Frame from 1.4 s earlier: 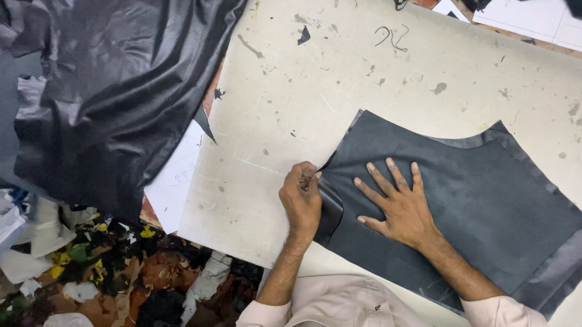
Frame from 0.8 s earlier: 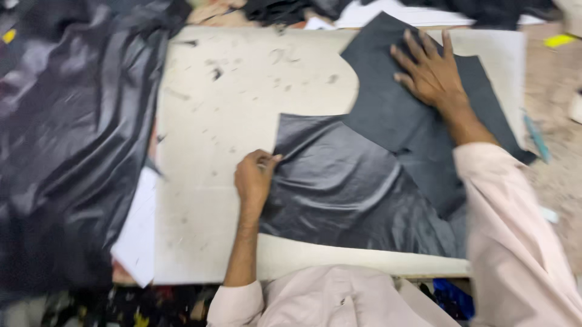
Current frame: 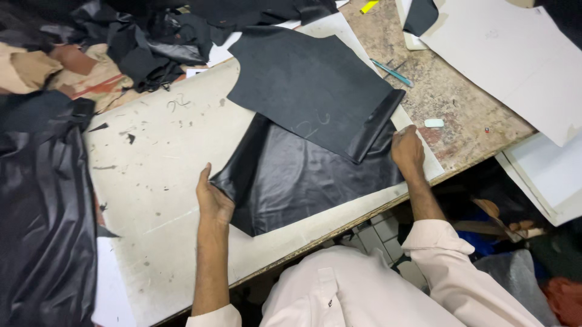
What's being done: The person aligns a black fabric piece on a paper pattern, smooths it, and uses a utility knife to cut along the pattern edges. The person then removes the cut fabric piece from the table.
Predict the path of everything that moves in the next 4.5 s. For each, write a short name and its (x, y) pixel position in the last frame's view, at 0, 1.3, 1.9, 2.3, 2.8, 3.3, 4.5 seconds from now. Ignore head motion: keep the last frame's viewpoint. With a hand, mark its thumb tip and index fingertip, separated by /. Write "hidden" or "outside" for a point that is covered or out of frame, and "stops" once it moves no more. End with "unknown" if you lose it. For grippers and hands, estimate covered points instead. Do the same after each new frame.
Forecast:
shiny black leather panel: (305, 177) outside (296, 39) (251, 156) (270, 184) (260, 207) (263, 206)
left hand: (209, 164)/(228, 162) outside/(526, 312) (67, 52)/(57, 54) (135, 192)/(128, 190) (180, 247)/(150, 248) (165, 292)/(148, 276) (143, 217)/(134, 219)
right hand: (393, 132)/(404, 135) (490, 315)/(505, 326) outside (364, 132)/(349, 122) (352, 170)/(350, 142) (306, 182)/(311, 143) (279, 248)/(262, 214)

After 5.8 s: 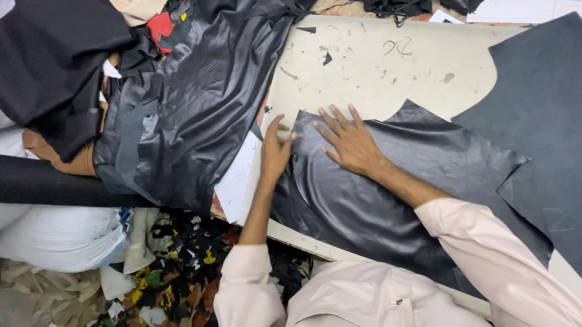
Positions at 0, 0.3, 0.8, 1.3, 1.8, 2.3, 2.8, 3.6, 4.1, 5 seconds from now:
matte dark grey leather panel: (541, 118) (541, 118) (541, 118) (541, 118) outside outside (561, 211) (571, 206) stops
shiny black leather panel: (405, 191) (394, 184) stops
left hand: (294, 137)/(282, 118) (281, 199)/(262, 189) (340, 190)/(333, 158) (325, 132)/(305, 110) (577, 286)/outside (515, 242)/(568, 242) (493, 280)/(484, 234) (561, 174)/(533, 134) (519, 122)/(506, 86) (523, 129)/(501, 93)
right hand: (323, 155)/(314, 126) (316, 190)/(308, 158) (289, 224)/(280, 197) (566, 238)/outside outside outside outside (551, 118)/(547, 110) (546, 124)/(538, 116) (548, 135)/(543, 126)

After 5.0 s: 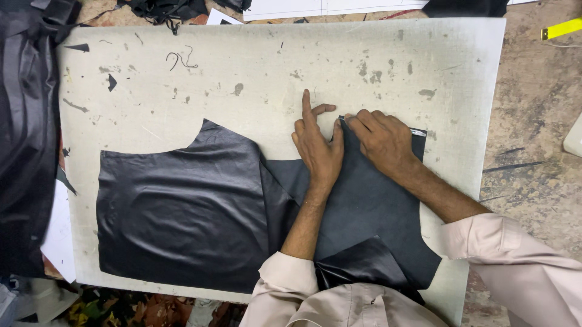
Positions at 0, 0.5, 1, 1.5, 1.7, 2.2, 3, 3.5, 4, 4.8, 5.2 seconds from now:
matte dark grey leather panel: (368, 204) (368, 204) (368, 204) (368, 204) (368, 204) (368, 204) (362, 190) (369, 180) (393, 192) (222, 209) (229, 199)
shiny black leather panel: (186, 213) (186, 213) (186, 213) (186, 213) (186, 213) (186, 213) (186, 213) (186, 213) (186, 213) (186, 213) (283, 158)
teal utility knife: (387, 126) (400, 129) (403, 130) (432, 135) (446, 138) (463, 136) (524, 153) stops
thin black leather strip: hidden hidden hidden (366, 121) (366, 121) (310, 93) (92, 231) stops
left hand: (339, 123)/(306, 92) (336, 123)/(317, 94) (344, 121)/(341, 97) (332, 121)/(327, 98) (330, 119)/(324, 96) (302, 95)/(277, 80) (376, 184)/(380, 141) (324, 118)/(313, 100) (211, 53)/(199, 37) (136, 195)/(117, 186) (138, 200)/(121, 194)
right hand: (359, 126)/(352, 118) (375, 135)/(362, 121) (377, 133)/(366, 121) (401, 132)/(391, 126) (417, 136)/(404, 127) (462, 139)/(463, 133) (373, 267)/(371, 259) (364, 246)/(367, 229) (468, 271)/(479, 278) (341, 183)/(356, 173) (369, 155)/(376, 147)

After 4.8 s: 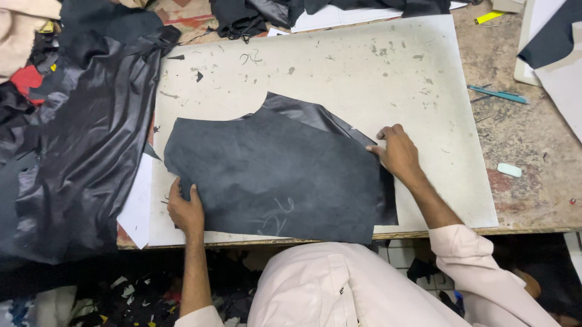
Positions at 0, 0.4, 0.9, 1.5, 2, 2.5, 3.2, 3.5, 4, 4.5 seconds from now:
matte dark grey leather panel: (277, 177) (277, 180) (276, 184) (276, 180) (279, 175) (279, 172) (296, 164) (302, 163) (309, 159) (308, 161)
shiny black leather panel: (314, 116) (328, 121) (179, 210) stops
left hand: (193, 186)/(178, 179) (195, 191)/(180, 187) (192, 197)/(185, 195) (201, 196)/(190, 193) (195, 193)/(186, 193) (199, 197)/(188, 198) (200, 183)/(187, 175) (246, 173)/(216, 159) (226, 172)/(194, 167) (206, 172)/(186, 167)
right hand: (371, 148)/(381, 138) (388, 124)/(392, 118) (330, 189)/(345, 157) (327, 195)/(345, 168) (330, 184)/(349, 154) (337, 188)/(354, 156) (350, 181)/(366, 151) (362, 180)/(378, 151) (371, 180)/(388, 149) (364, 177)/(382, 148)

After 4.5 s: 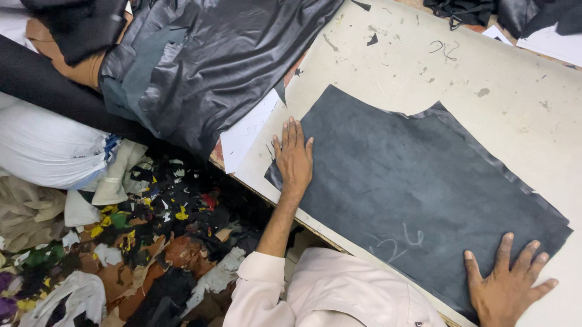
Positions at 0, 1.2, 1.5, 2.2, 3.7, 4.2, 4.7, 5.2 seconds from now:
matte dark grey leather panel: (418, 195) (417, 189) (418, 191) (378, 167) (372, 176) (400, 197) stops
left hand: (312, 139)/(297, 123) (303, 121)/(296, 97) (303, 119)/(310, 104) (315, 164)/(308, 115) (297, 156)/(296, 108) (297, 160)/(296, 113) (296, 163)/(297, 113) (291, 158)/(291, 109)
right hand: (467, 251)/(511, 236) (467, 247)/(512, 231) (469, 245)/(513, 227) (550, 320)/(556, 301) (416, 217)/(443, 211) (475, 281)/(496, 286) (472, 303)/(495, 294) (472, 309)/(497, 300)

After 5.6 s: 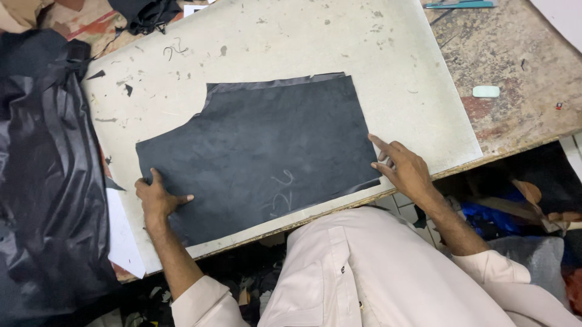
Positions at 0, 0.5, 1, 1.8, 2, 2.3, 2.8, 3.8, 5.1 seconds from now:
left hand: (193, 199)/(151, 172) (189, 174)/(161, 169) (193, 164)/(166, 165) (172, 191)/(165, 186) (177, 193)/(169, 184) (170, 194)/(163, 189) (162, 192)/(156, 189) (163, 196)/(152, 190) (246, 126)/(246, 107)
right hand: (374, 167)/(371, 137) (378, 156)/(368, 137) (388, 144)/(380, 128) (398, 142)/(395, 117) (409, 137)/(405, 109) (415, 143)/(406, 121) (425, 149)/(411, 144) (411, 168)/(408, 142) (384, 172)/(383, 148)

